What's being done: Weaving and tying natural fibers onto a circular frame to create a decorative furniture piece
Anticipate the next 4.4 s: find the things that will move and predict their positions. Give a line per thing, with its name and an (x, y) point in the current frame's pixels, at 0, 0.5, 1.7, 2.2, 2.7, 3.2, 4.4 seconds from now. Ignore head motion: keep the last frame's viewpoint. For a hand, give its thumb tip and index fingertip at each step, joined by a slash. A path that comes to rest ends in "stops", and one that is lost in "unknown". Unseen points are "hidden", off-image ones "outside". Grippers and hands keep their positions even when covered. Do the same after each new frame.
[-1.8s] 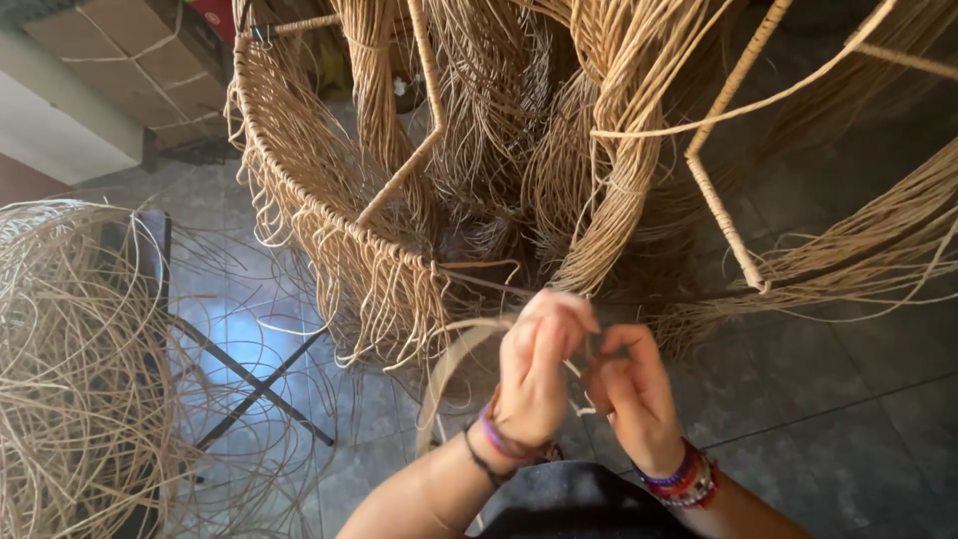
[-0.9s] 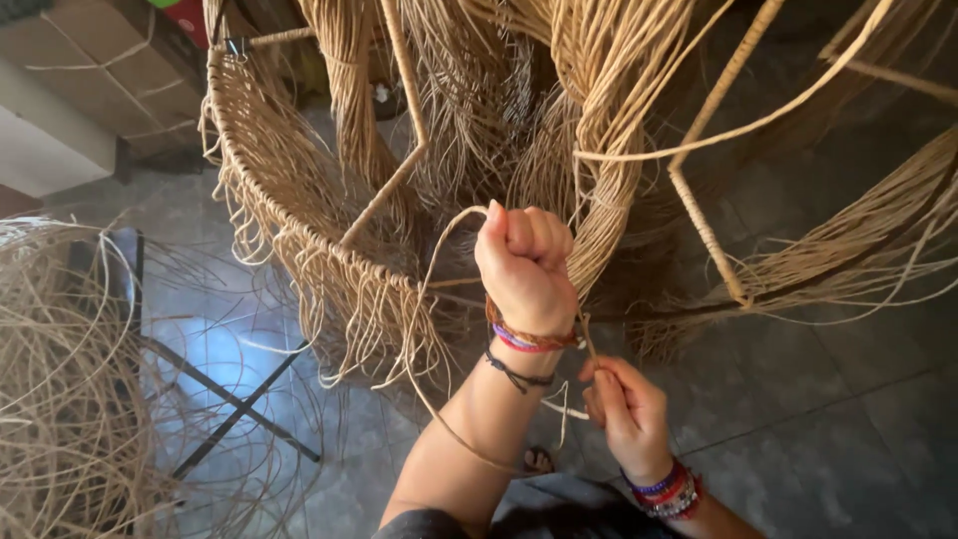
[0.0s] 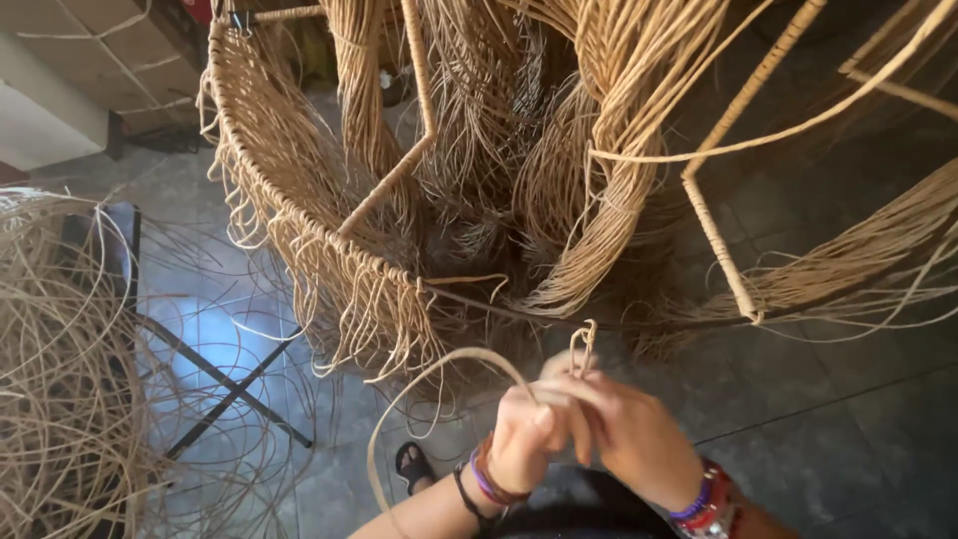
left hand: (546, 409)/(558, 458) (526, 399)/(513, 447) (218, 467)/(247, 442) outside outside outside outside
right hand: (581, 407)/(577, 386) (590, 323)/(592, 312) (304, 497)/(266, 479) outside outside outside outside

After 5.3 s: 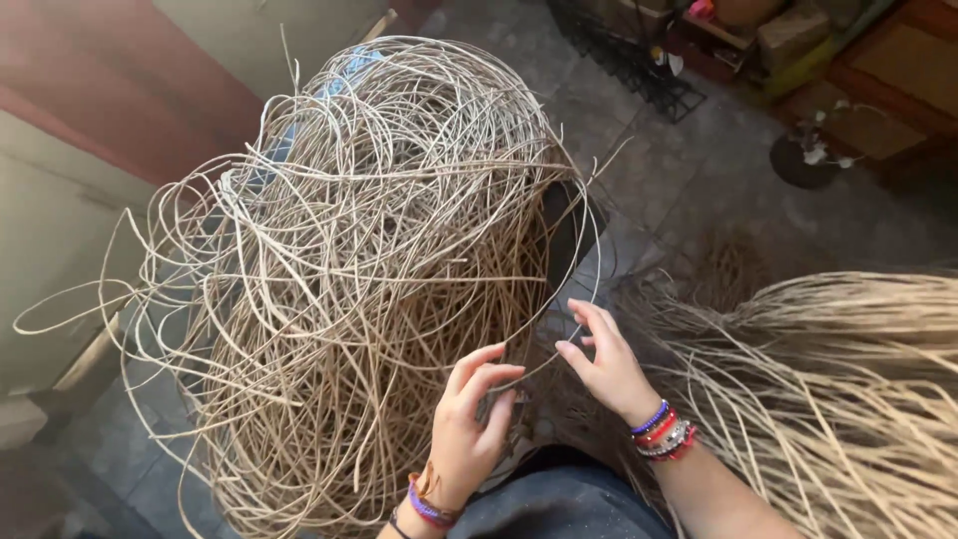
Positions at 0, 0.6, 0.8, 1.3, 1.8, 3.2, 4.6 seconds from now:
tan fiber strand: hidden hidden hidden (538, 338) (514, 454) outside outside
left hand: (508, 391)/(521, 374) (559, 293)/(570, 272) (571, 286)/(581, 268) (469, 272)/(491, 261) (519, 515)/outside outside outside
right hand: (563, 346)/(570, 305) (593, 256)/(587, 234) (599, 252)/(593, 219) (589, 338)/(561, 333) (554, 502)/(534, 478) outside outside

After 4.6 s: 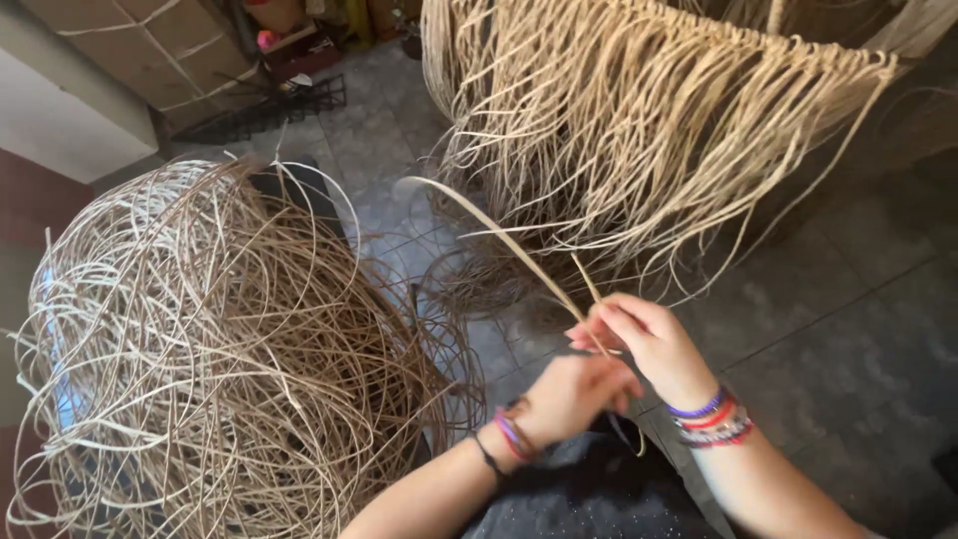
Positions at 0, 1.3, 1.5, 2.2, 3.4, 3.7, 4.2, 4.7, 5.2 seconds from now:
tan fiber strand: (576, 311) (616, 338) (640, 342) (812, 365) outside (905, 267) (885, 222) (922, 200) (915, 224)
left hand: (631, 374)/(634, 398) (626, 328)/(641, 350) (593, 294)/(621, 317) (823, 341)/(819, 374) outside/(952, 286) (775, 282)/(787, 291) (753, 267)/(765, 246) (896, 239)/(860, 240) (909, 256)/(879, 257)
right hand: (601, 309)/(591, 327) (679, 361)/(664, 377) (714, 375)/(690, 390) (825, 386)/(793, 408) (950, 333)/(942, 343) outside outside/(953, 247) outside (938, 211)/(939, 220)

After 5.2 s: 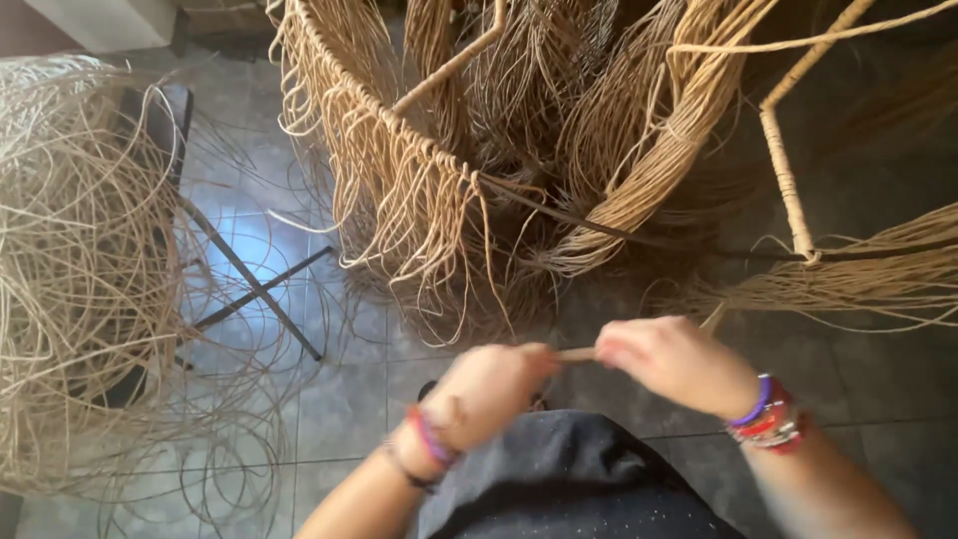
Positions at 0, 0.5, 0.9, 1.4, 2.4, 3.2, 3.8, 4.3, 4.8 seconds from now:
tan fiber strand: (578, 355) (585, 346) (569, 324) (590, 291) (653, 267) (646, 277) (618, 289) (621, 281) (608, 273)
left hand: (537, 380)/(538, 373) (567, 356)/(558, 353) (508, 329)/(505, 333) (547, 362)/(564, 351) (670, 303)/(679, 292) (654, 324)/(648, 298) (597, 332)/(601, 342) (627, 325)/(629, 334) (634, 322)/(635, 295)
right hand: (602, 351)/(612, 362) (613, 342)/(597, 341) (644, 330)/(625, 328) (691, 278)/(660, 270) (651, 336)/(657, 341) (653, 314)/(645, 329) (622, 307)/(619, 297) (625, 299)/(621, 287) (625, 295)/(617, 280)

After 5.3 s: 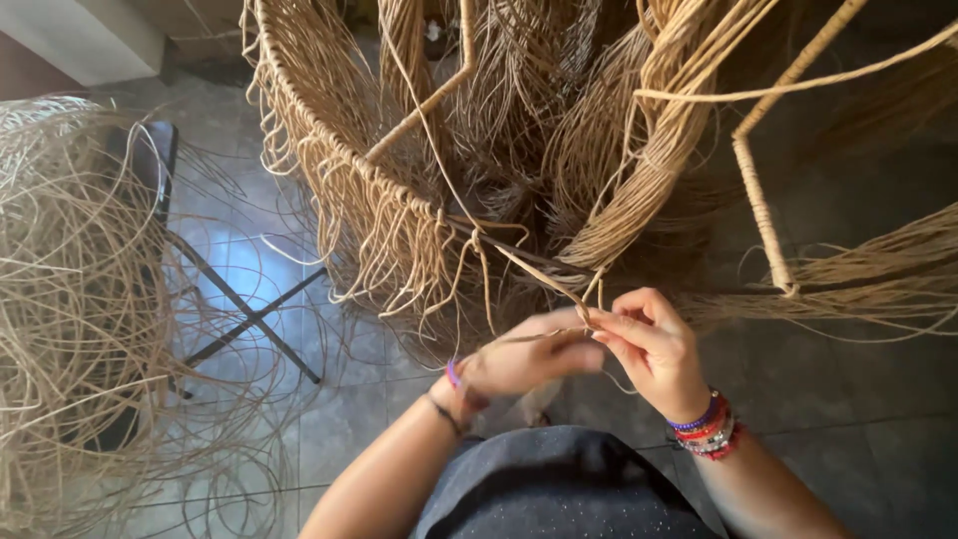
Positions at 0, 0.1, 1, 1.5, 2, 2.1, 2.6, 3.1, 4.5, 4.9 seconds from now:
tan fiber strand: (582, 311) (579, 315) (575, 309) (572, 324) (560, 330) (552, 333) (549, 315) (511, 243) (471, 273) (454, 256)
left hand: (599, 368)/(590, 369) (598, 355)/(587, 374) (592, 354)/(600, 346) (569, 372)/(561, 377) (566, 353)/(556, 361) (552, 356)/(546, 337) (523, 305)/(554, 305) (525, 213)/(540, 225) (456, 309)/(459, 329) (463, 282)/(468, 338)
right hand: (599, 327)/(590, 311) (600, 326)/(590, 311) (586, 325)/(579, 310) (587, 323)/(577, 308) (580, 325)/(572, 317) (581, 324)/(572, 315) (569, 345)/(574, 325) (571, 320)/(573, 311) (531, 342)/(533, 355) (550, 313)/(558, 289)

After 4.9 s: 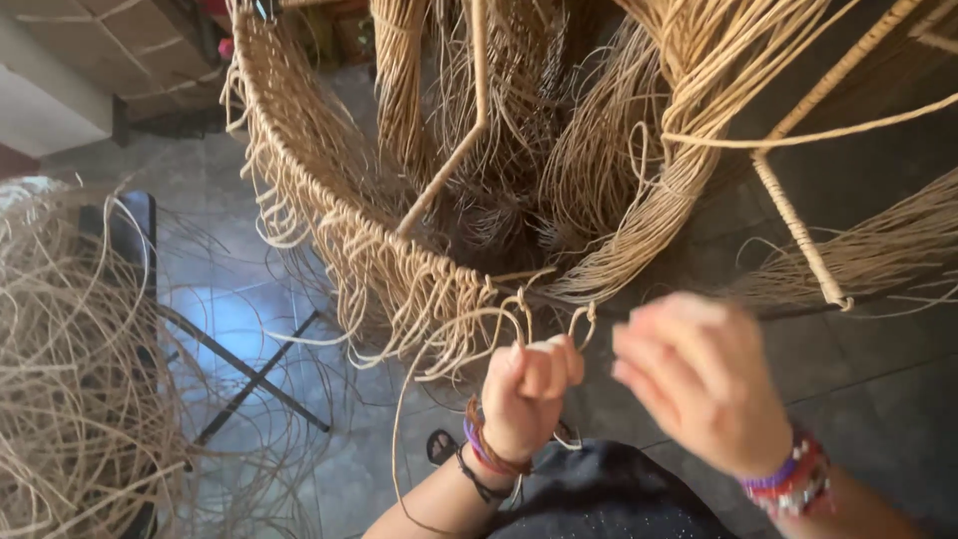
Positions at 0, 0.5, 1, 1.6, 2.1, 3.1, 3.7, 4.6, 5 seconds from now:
tan fiber strand: (525, 317) (492, 306) (475, 304) hidden hidden hidden hidden hidden hidden
tan fiber strand: (501, 317) (472, 341) (496, 407) hidden hidden hidden hidden hidden hidden
long tan fiber strand: hidden hidden hidden hidden hidden outside outside (52, 375) (93, 430)
left hand: (519, 346)/(527, 399) (457, 349)/(477, 391) (510, 371)/(497, 386) (226, 479)/(233, 478) outside outside outside outside (194, 471)/(206, 465)
right hand: (608, 362)/(611, 336) (607, 313)/(612, 304) (554, 320)/(551, 280) (313, 507)/(271, 482) outside/(25, 529) outside outside (128, 366)/(147, 383) (145, 429)/(138, 404)

